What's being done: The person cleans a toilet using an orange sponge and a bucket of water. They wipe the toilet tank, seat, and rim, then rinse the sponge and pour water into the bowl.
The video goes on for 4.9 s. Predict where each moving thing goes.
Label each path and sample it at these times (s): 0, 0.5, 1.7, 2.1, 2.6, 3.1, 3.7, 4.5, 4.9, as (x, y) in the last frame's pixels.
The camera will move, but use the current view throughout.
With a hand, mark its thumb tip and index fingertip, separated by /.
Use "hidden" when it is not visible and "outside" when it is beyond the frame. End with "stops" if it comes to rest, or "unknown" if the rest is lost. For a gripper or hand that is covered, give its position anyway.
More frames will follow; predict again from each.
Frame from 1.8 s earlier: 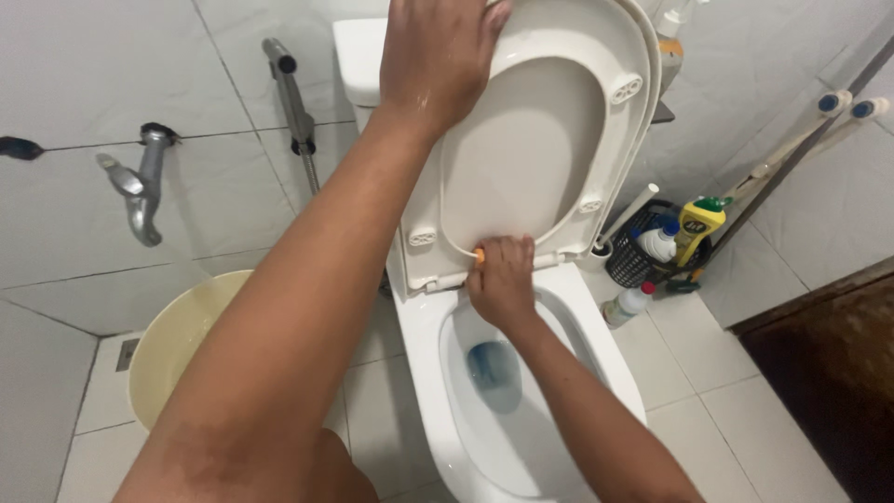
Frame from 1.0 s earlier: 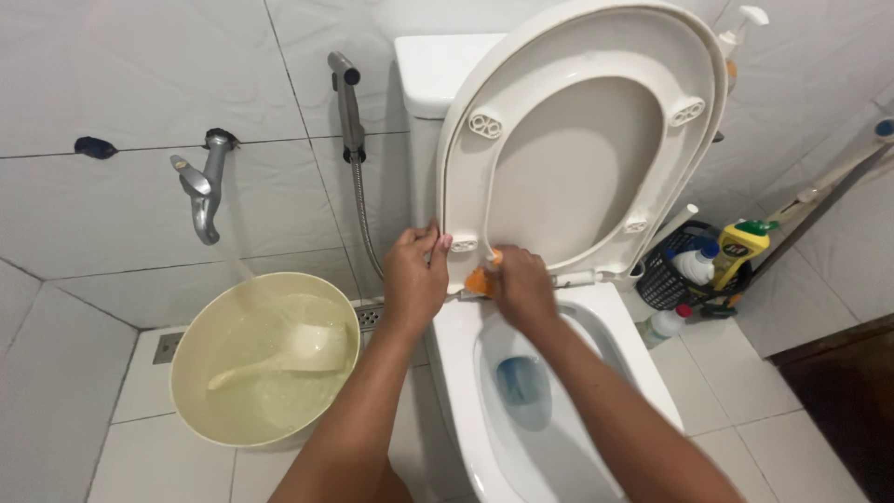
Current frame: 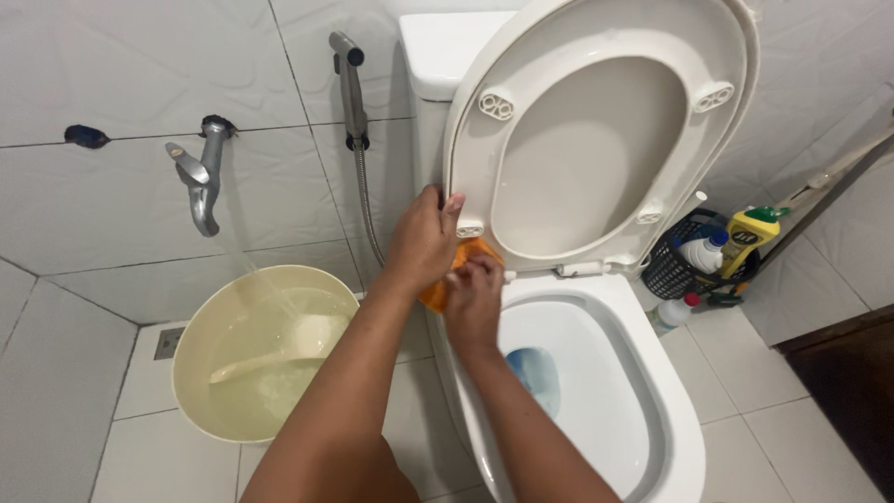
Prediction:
orange sponge cloth: (458, 268) (473, 266) (466, 193) (479, 214) (595, 260) (529, 153) (757, 121) (695, 195) (668, 215)
white toilet seat: (590, 148) (590, 148) (590, 148) (590, 148) (609, 203) (641, 196) (631, 190) (637, 186) (635, 176)
left hand: (459, 192)/(446, 202) (461, 197)/(444, 210) (447, 241)/(447, 214) (445, 185)/(424, 145) (496, 171)/(500, 198) (507, 182)/(526, 179) (519, 201)/(529, 183) (685, 79)/(642, 106) (688, 65)/(644, 96)
right hand: (458, 275)/(464, 273) (480, 263)/(495, 265) (480, 186)/(500, 168) (498, 215)/(495, 200) (610, 267)/(616, 240) (531, 190)/(563, 132) (836, 80)/(794, 88) (763, 148)/(733, 156) (720, 36)/(697, 67)

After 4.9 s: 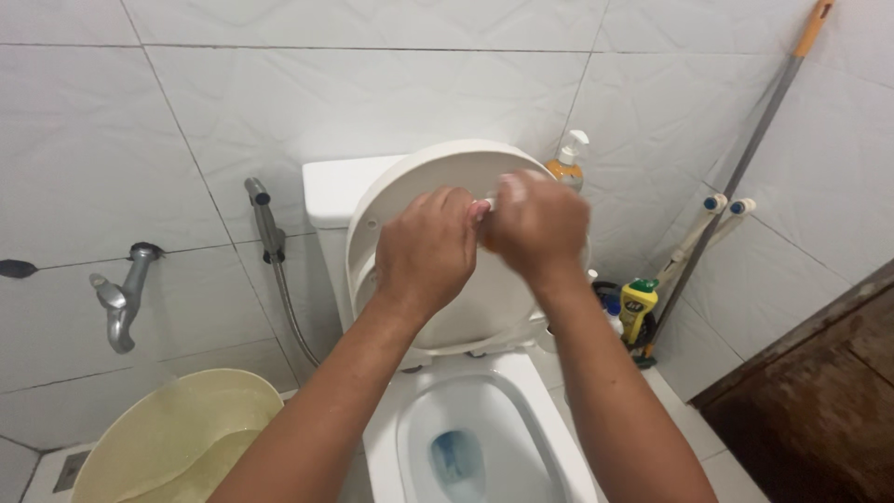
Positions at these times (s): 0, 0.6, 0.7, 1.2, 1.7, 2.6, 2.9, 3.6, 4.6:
orange sponge cloth: (549, 293) (533, 313) (535, 327) (531, 315) (558, 303) (470, 229) (499, 240) (491, 230) hidden
white toilet seat: (468, 277) (478, 270) (479, 285) (482, 274) (486, 279) (473, 287) (461, 288) (453, 280) (449, 285)
left hand: (481, 203)/(464, 220) (474, 200)/(457, 222) (479, 196)/(460, 218) (480, 191)/(460, 216) (481, 192)/(457, 217) (457, 204)/(453, 207) (476, 209)/(478, 159) (487, 181)/(464, 210) (504, 168)/(495, 186)
right hand: (510, 180)/(508, 196) (567, 299)/(550, 300) (567, 305)/(549, 307) (576, 297)/(551, 298) (576, 295)/(564, 270) (495, 224)/(472, 171) (482, 206)/(472, 144) (525, 188)/(514, 198) (517, 178)/(509, 192)

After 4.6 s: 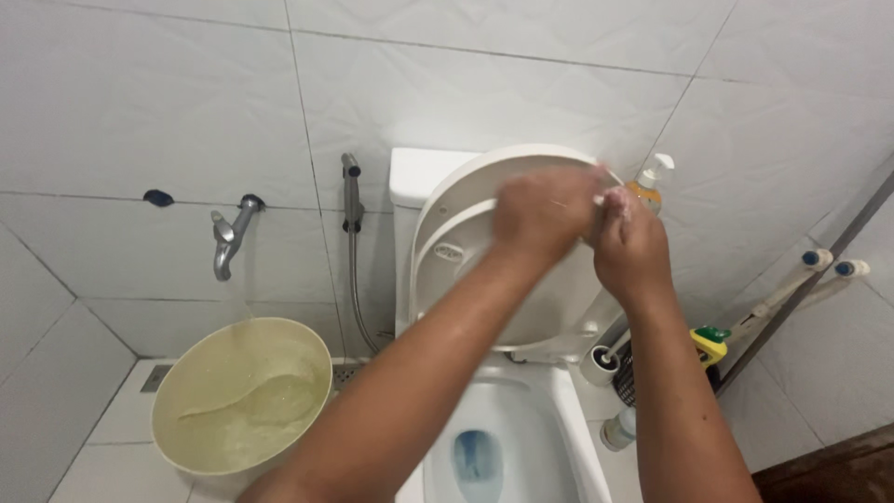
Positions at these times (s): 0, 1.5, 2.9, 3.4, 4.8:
orange sponge cloth: hidden (437, 321) (423, 373) (430, 366) (440, 375)
white toilet seat: (514, 279) (506, 274) (522, 402) (527, 471) (477, 486)
left hand: (600, 176)/(586, 192) (406, 284)/(427, 284) (434, 351)/(453, 351) (437, 344)/(447, 339) (429, 319)/(413, 320)
right hand: (613, 189)/(600, 200) (610, 179)/(599, 204) (622, 438)/(625, 408) outside (455, 402)/(460, 383)

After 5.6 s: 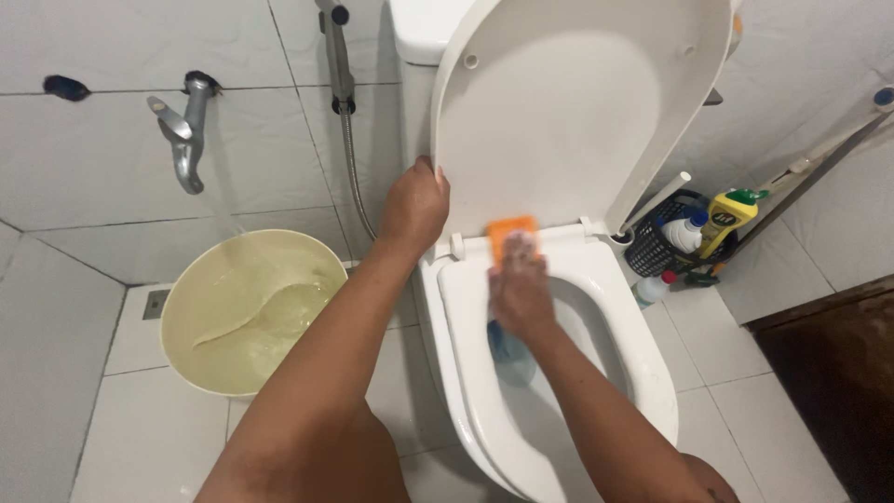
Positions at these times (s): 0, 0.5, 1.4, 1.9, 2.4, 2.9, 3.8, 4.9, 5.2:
orange sponge cloth: (513, 238) (503, 234) (560, 226) (505, 235) (458, 259) (452, 292) (453, 327) (475, 400) (493, 359)
left hand: (441, 168)/(432, 174) (444, 164)/(436, 167) (439, 166)/(431, 168) (447, 167)/(438, 169) (439, 165)/(428, 166) (441, 167)/(431, 161) (438, 165)/(428, 164) (447, 194)/(432, 195) (458, 293)/(451, 277)
right hand: (494, 266)/(514, 234) (499, 253)/(501, 231) (539, 257)/(547, 229) (490, 253)/(500, 229) (458, 282)/(453, 254) (451, 302)/(433, 280) (440, 339)/(443, 296) (435, 426)/(450, 371) (436, 358)/(442, 315)

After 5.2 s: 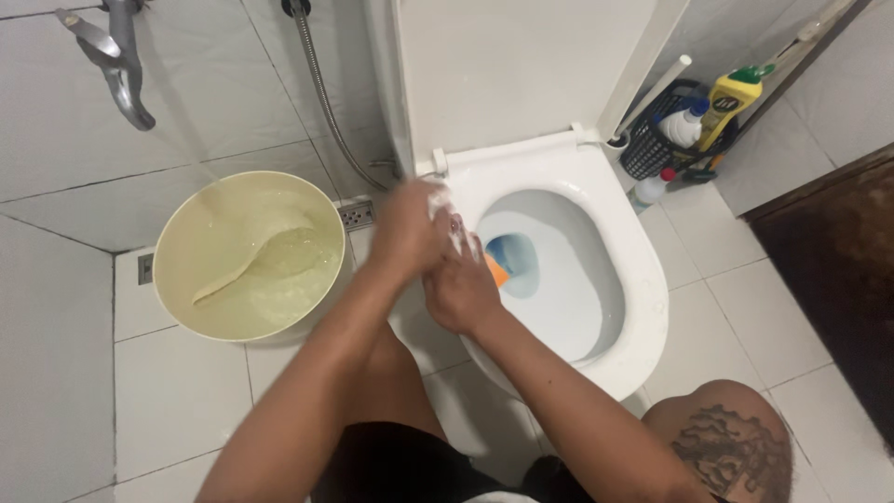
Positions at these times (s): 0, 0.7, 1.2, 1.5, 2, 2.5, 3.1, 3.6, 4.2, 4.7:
orange sponge cloth: (489, 270) (552, 373) (624, 349) (619, 359) (602, 180) (596, 170) (602, 159) (602, 183) (436, 160) (417, 149)
left hand: (444, 205)/(436, 190) (466, 261)/(464, 228) (481, 280)/(473, 240) (478, 279)/(457, 233) (487, 284)/(465, 238) (486, 288)/(465, 240) (489, 290)/(469, 241) (474, 267)/(439, 231) (474, 273)/(443, 227) (475, 275)/(444, 230)
right hand: (430, 276)/(431, 231) (516, 380)/(526, 339) (597, 349)/(608, 306) (587, 358)/(596, 314) (573, 190)/(571, 155) (569, 181)/(570, 145) (585, 159)/(594, 131) (575, 187)/(573, 170) (409, 175)/(412, 179) (417, 173)/(411, 159)

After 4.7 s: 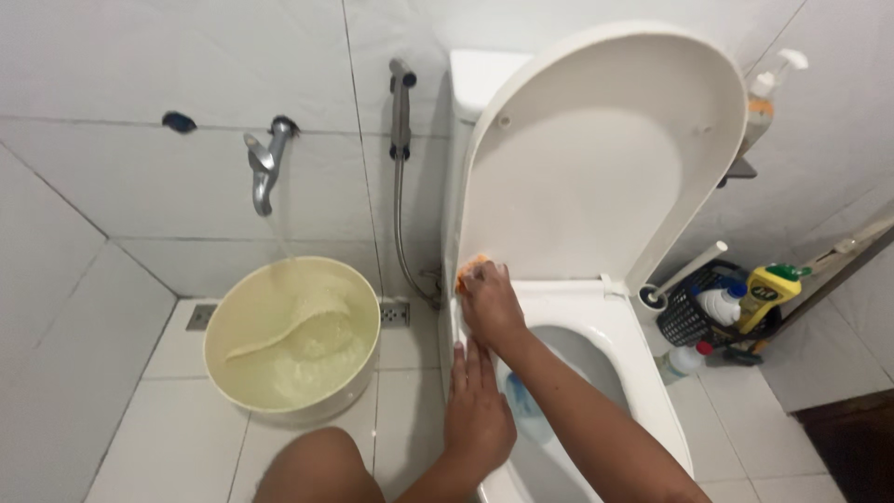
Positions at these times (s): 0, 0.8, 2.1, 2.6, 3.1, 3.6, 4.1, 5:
orange sponge cloth: (472, 272) (526, 131) (453, 182) (441, 283) (530, 128) (620, 87) (660, 79) (598, 115)
left hand: (499, 403)/(479, 351) (498, 408)/(481, 359) (496, 407)/(485, 357) (493, 413)/(484, 354) (491, 347)/(481, 325) (526, 79)/(527, 46) (532, 76)/(532, 46) (541, 74)/(540, 46)
right hand: (467, 292)/(465, 279) (490, 180)/(516, 136) (451, 193)/(469, 189) (441, 287)/(458, 287) (522, 143)/(561, 100) (580, 117)/(627, 75) (607, 110)/(658, 65) (545, 152)/(595, 118)

